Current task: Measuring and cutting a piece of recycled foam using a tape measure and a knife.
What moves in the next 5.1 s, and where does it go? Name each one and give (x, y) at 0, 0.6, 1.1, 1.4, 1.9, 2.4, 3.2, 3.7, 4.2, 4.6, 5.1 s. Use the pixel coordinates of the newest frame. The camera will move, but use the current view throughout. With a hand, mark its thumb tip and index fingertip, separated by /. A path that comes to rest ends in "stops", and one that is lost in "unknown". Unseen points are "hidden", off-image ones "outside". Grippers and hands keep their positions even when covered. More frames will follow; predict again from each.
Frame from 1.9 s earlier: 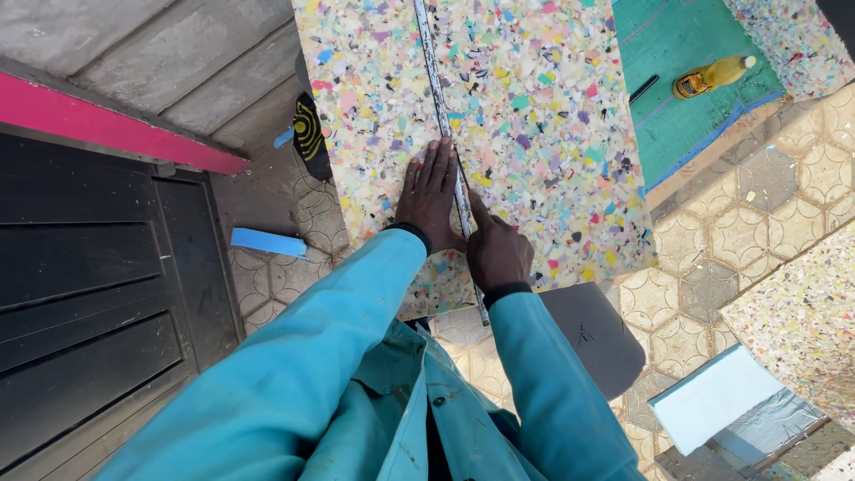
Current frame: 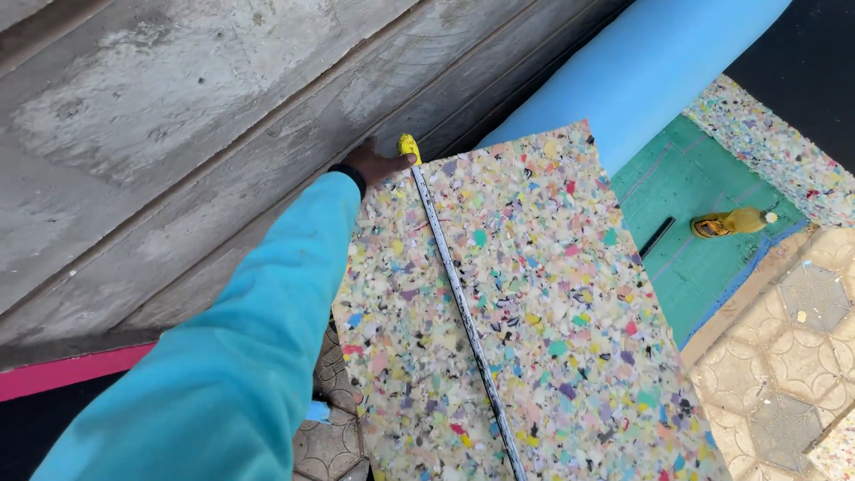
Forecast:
yellow tape measure: (468, 318) (522, 297) (513, 304) (511, 316) (522, 327) (524, 344) (519, 298) (525, 303) (530, 308) stops
thin knife: hidden hidden hidden hidden outside outside outside outside (660, 478) (601, 373) (509, 198)
left hand: (420, 164)/(379, 141) (482, 140)/(464, 128) (469, 142)/(454, 138) (462, 151)/(454, 137) (553, 416)/(515, 353) outside/(555, 461) (579, 425)/(547, 332) (583, 441)/(545, 341) (584, 443)/(548, 340) (591, 453)/(550, 344) (590, 443)/(556, 350)

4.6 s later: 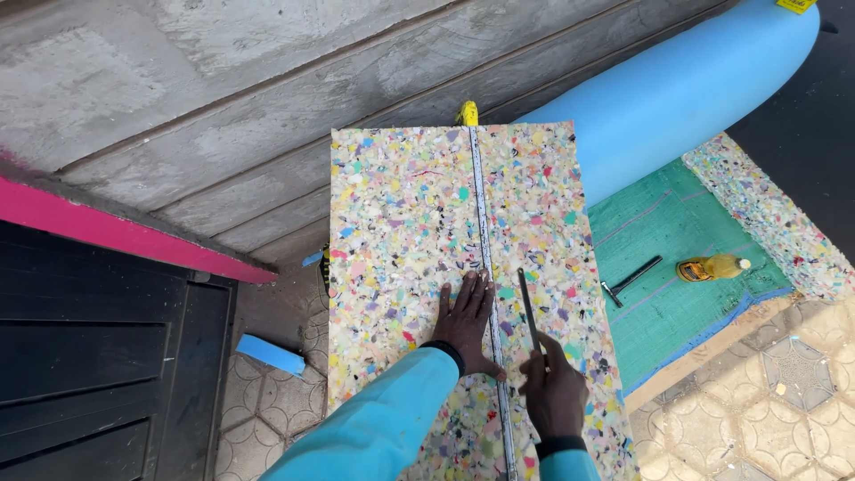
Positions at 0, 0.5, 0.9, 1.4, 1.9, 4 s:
thin knife: (529, 314) (488, 165) (490, 170) (518, 379) (486, 148) (591, 475)
left hand: (507, 380)/(494, 286) (513, 389)/(495, 285) (512, 376)/(499, 285) (509, 375)/(496, 283) (506, 374)/(496, 284) (521, 453)/(512, 361)
right hand: (537, 352)/(537, 335) (498, 210)/(495, 175) (498, 215)/(494, 187) (540, 447)/(524, 397) (497, 188)/(492, 161) outside

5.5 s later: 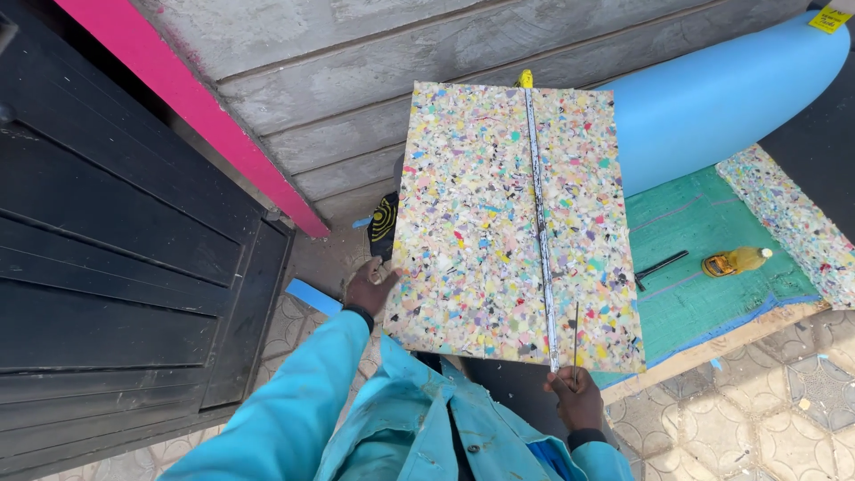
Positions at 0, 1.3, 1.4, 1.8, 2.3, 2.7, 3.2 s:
yellow tape measure: (540, 214) (545, 214) (544, 214) (543, 216) (516, 214) stops
thin knife: (576, 341) (576, 344) (580, 345) (578, 345) (539, 344) (539, 345) (530, 342)
left hand: (401, 270)/(378, 256) (418, 336)/(390, 316) (418, 337)/(407, 324) (413, 328)/(404, 308) (391, 322)/(354, 319) (396, 326)/(373, 319) (390, 327)/(362, 332)
right hand: (550, 371)/(557, 376) (550, 374)/(556, 380) (551, 375)/(560, 377) (551, 374)/(562, 372) (528, 379)/(538, 363) (529, 380)/(540, 369) (520, 380)/(523, 385)

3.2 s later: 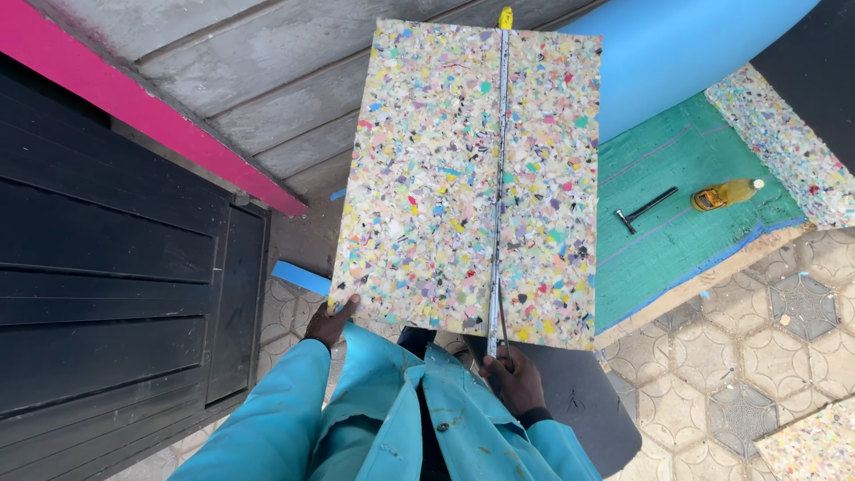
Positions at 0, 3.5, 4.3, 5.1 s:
yellow tape measure: (501, 176) hidden (536, 234) (545, 192)
thin knife: (502, 318) hidden (561, 347) (564, 343)
left hand: (357, 297)/(334, 298) (549, 69)/(543, 39) (527, 359)/(525, 274) (547, 270)/(553, 193)

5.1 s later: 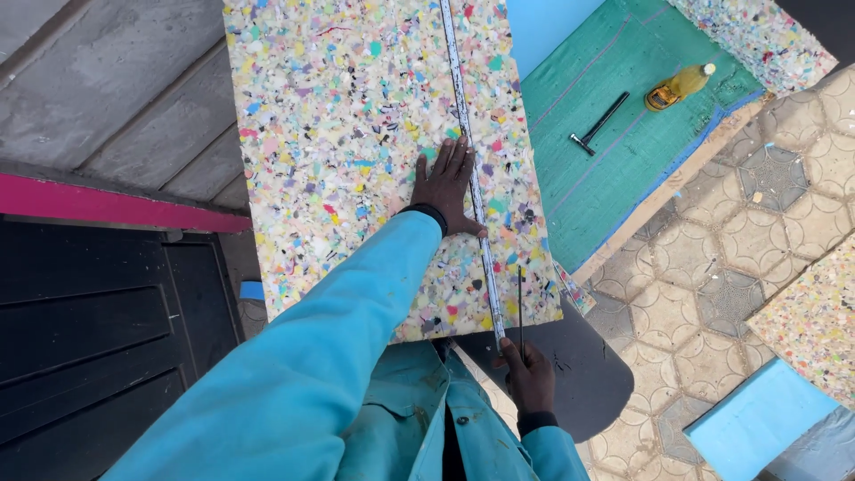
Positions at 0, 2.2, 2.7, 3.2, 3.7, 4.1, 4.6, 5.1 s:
thin knife: (520, 307) outside outside (482, 172) outside (481, 165) (472, 100) (471, 109)
left hand: (487, 235)/(472, 150) (507, 300)/(479, 203) (499, 253)/(469, 145) (496, 245)/(472, 150) (497, 251)/(473, 151) (490, 237)/(475, 158) stops
right hand: (503, 341)/(497, 364) outside (472, 31)/outside (501, 212)/(492, 175) (474, 39)/(466, 8) (497, 204)/(486, 172) (484, 147)/(476, 115) (484, 160)/(476, 129)

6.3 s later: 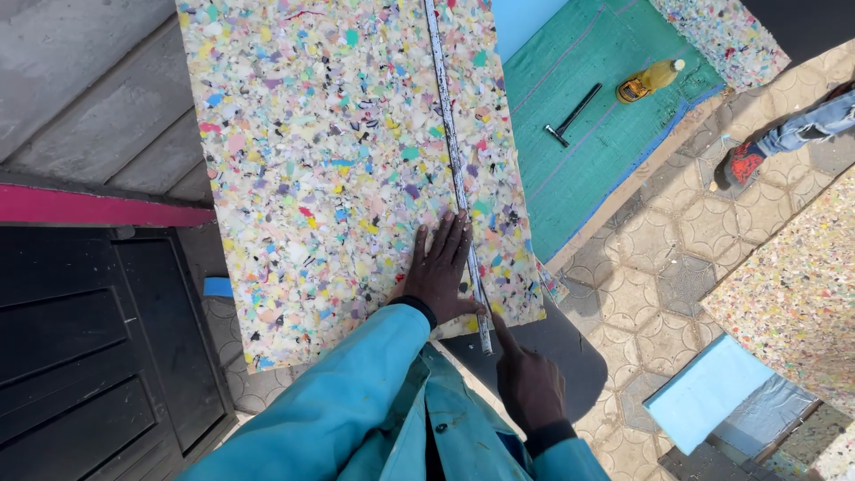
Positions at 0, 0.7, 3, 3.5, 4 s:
yellow tape measure: (452, 147) (452, 147) (457, 130) (401, 201) (459, 293)
thin knife: (488, 301) (455, 107) hidden hidden (488, 290)
left hand: (488, 311)/(471, 228) (488, 316)/(472, 231) outside (397, 179)/(409, 174) (457, 280)/(453, 292)
right hand: (507, 361)/(496, 310) (466, 158)/(457, 126) unknown

